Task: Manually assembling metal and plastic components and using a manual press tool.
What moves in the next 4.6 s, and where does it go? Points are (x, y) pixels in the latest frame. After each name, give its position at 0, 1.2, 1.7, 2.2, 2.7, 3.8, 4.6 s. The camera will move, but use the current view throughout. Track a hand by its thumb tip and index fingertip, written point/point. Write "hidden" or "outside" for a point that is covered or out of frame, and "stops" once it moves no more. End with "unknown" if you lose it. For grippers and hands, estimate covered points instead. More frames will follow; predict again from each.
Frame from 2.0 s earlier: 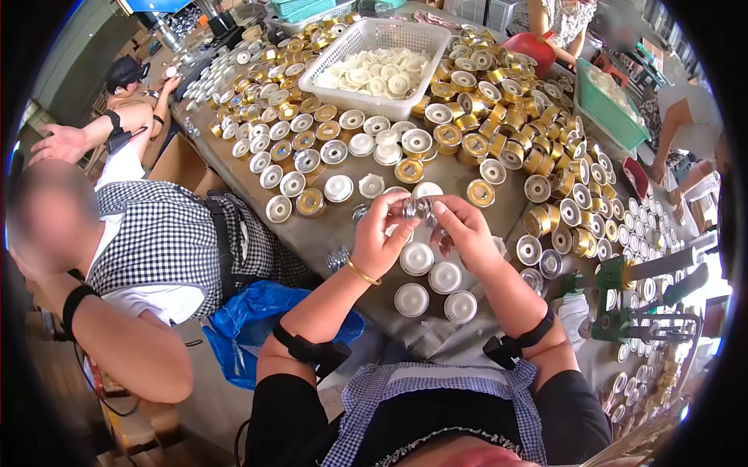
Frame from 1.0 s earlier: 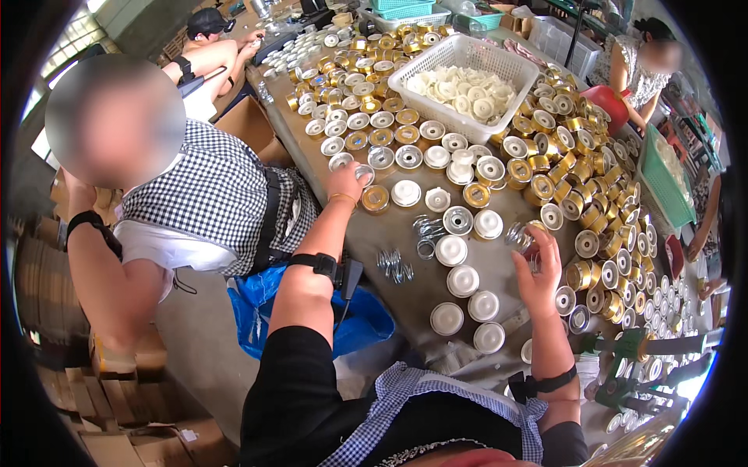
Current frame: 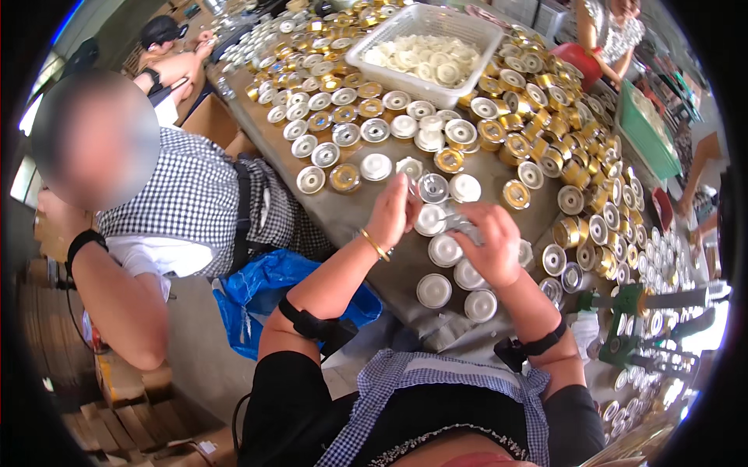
small bunch of steel springs: (460, 225) (489, 205) (466, 105) hidden hidden hidden hidden
gold metal cap: (460, 133) (460, 133) (460, 133) (460, 133) (460, 133) (460, 133) (447, 157)
left hand: (398, 173)/(416, 195) (306, 136)/(291, 133) (372, 176)/(361, 151) (358, 225)/(357, 215) (357, 226)/(359, 217) (358, 223)/(360, 213) (358, 219)/(361, 210)
right hand: (454, 233)/(466, 206) (503, 192)/(491, 189) (472, 96)/(471, 98) (434, 114)/(449, 110) (468, 116)/(478, 123) (485, 158)/(478, 150) (449, 173)/(453, 144)

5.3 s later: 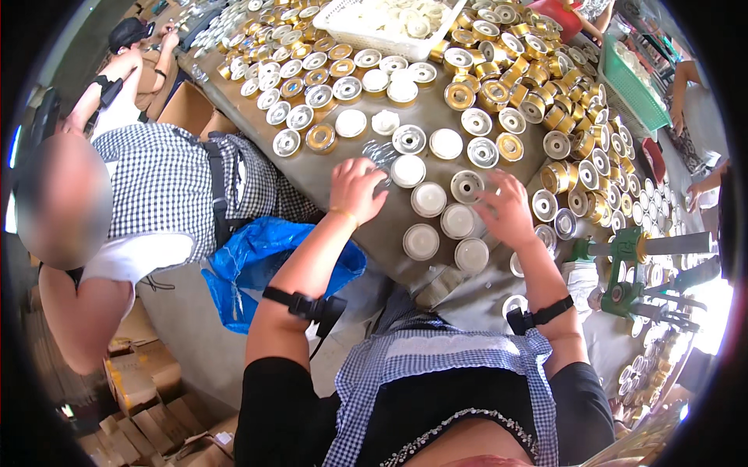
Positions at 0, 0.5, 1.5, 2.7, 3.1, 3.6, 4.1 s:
tangled bunch of steel springs: (379, 155) (379, 155) (446, 201) (457, 191) (460, 202) (447, 203) (467, 182)
left hand: (380, 188)/(384, 178) (434, 198)/(436, 197) (430, 178)/(455, 180) (443, 155)/(455, 176) (443, 180)/(460, 190) (431, 160)/(446, 183) (467, 192)/(464, 165)
right hand: (479, 206)/(480, 193) (446, 200)/(448, 184) (452, 185)/(445, 163) (466, 192)/(467, 168) (463, 214)/(467, 191) (459, 227)/(463, 211) (479, 184)/(477, 177)

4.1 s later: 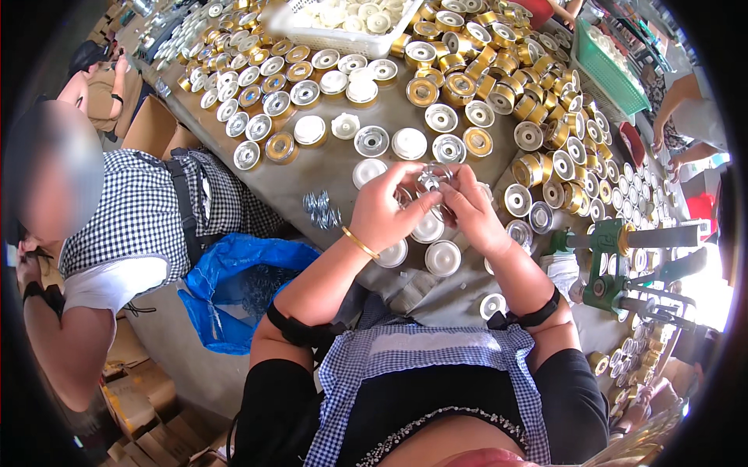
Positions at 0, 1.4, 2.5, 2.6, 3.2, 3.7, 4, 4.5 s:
tangled bunch of steel springs: (425, 186) (380, 183) (369, 211) (369, 212) (383, 224) (408, 256) (414, 232) (413, 245)
gold metal cap: (479, 114) (479, 114) (473, 109) (472, 110) (473, 226) (464, 213) stops
left hand: (427, 195)/(423, 167) (361, 167)/(368, 154) (359, 178)/(378, 187) (358, 177)/(378, 186) (373, 190)/(395, 201) (405, 222)/(422, 226) (401, 222)/(414, 213) (408, 198)/(429, 228)
right hand: (440, 186)/(438, 178) (415, 190)/(404, 182) (476, 122)/(474, 115) (476, 121)/(473, 115) (485, 234)/(487, 225) (462, 228)/(472, 201) (459, 226)/(471, 195) (439, 275)/(421, 266)

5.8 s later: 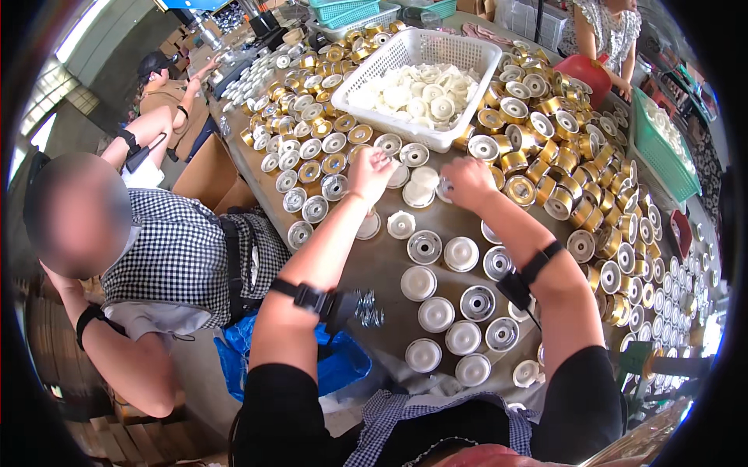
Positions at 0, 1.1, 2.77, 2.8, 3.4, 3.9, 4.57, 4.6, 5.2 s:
white plastic insert: (418, 191) (410, 249) (504, 332) stops
white plastic insert: (520, 308) (520, 308) (490, 295) (490, 295) (480, 301) stops
left hand: (395, 159)/(384, 147) (378, 291)/(370, 261) (383, 300)/(373, 281) (382, 301)/(373, 281) (385, 295)/(376, 275) (391, 301)/(379, 285) stops
right hand: (451, 192)/(448, 179) (433, 237)/(428, 239) (476, 313)/(489, 298) (474, 313)/(490, 300) (526, 374)/(531, 354) (526, 370)/(536, 346) (530, 347)/(546, 334) (530, 346)/(546, 333) (543, 340)/(567, 314)

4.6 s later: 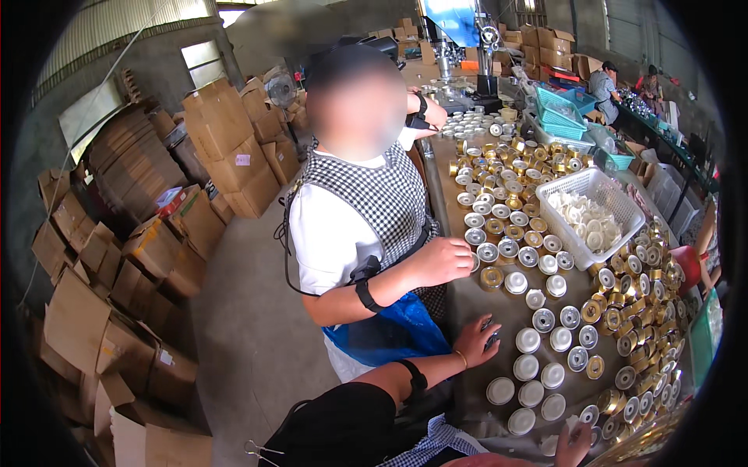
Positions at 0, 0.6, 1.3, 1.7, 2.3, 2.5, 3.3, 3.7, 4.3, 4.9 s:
dense bunch of steel springs: (490, 335) (490, 335) (490, 335) (490, 335) (490, 335) (496, 342) (493, 342) (491, 340) (489, 342) (529, 377)
white plastic insert: hidden hidden (549, 444) (554, 442) (585, 336) stops
white plastic insert: outside outside outside outside outside outside outside (588, 377) (572, 314) (576, 321)
left hand: (497, 342)/(499, 325) (496, 344)/(500, 328) (490, 343)/(495, 326) (491, 339)/(496, 322) (488, 344)/(492, 325) (495, 348)/(498, 324) (493, 346)/(497, 326) (491, 347)/(495, 327) (487, 350)/(494, 330) (512, 349)/(523, 361)
right hand: (561, 428)/(574, 426) (568, 432)/(594, 419) (573, 369)/(590, 352) (548, 455)/(558, 433) (579, 342)/(594, 333) (594, 345)/(608, 339) outside (580, 386)/(594, 376) (568, 320)/(573, 321) (510, 393)/(533, 368)

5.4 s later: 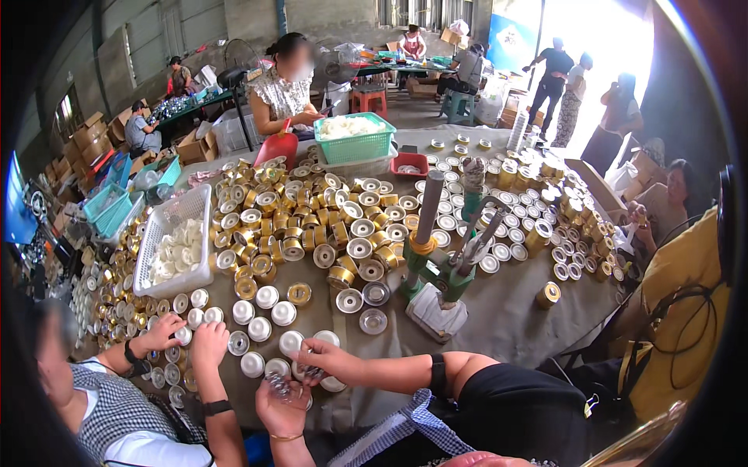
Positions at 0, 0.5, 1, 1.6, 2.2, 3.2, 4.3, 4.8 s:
dense bunch of steel springs: (286, 381) (304, 382) (302, 380) (305, 374) (317, 384) (293, 400) (260, 353) (255, 343)
left hand: (258, 378)/(274, 375) (318, 388)/(293, 372) (271, 371)/(280, 365) (266, 367)/(280, 363) (304, 383)/(295, 374) (274, 383)/(303, 387) (251, 391)/(235, 390) (218, 385)/(230, 383)
right hand: (296, 357)/(300, 359) (308, 389)/(315, 379) (312, 386)/(303, 366) (311, 368)/(306, 367) (311, 366)/(309, 374) (367, 300)/(364, 282) (266, 352)/(261, 338) (248, 324)/(250, 336)

